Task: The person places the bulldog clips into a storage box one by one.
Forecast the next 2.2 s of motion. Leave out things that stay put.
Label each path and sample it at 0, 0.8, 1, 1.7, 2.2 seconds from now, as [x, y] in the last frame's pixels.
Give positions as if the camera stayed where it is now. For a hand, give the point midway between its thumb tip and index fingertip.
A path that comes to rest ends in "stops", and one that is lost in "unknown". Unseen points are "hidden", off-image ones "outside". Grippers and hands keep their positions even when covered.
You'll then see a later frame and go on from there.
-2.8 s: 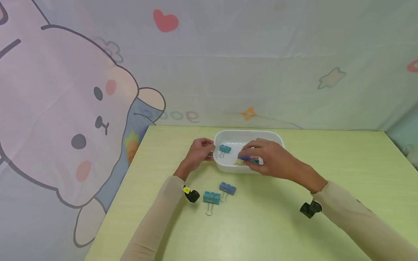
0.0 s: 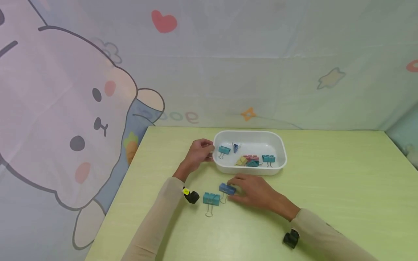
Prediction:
large blue bulldog clip: [227, 190] [229, 189] [229, 186] [232, 162] [234, 140]
right hand: [225, 187] [227, 186] [228, 184] [231, 162] [233, 142]

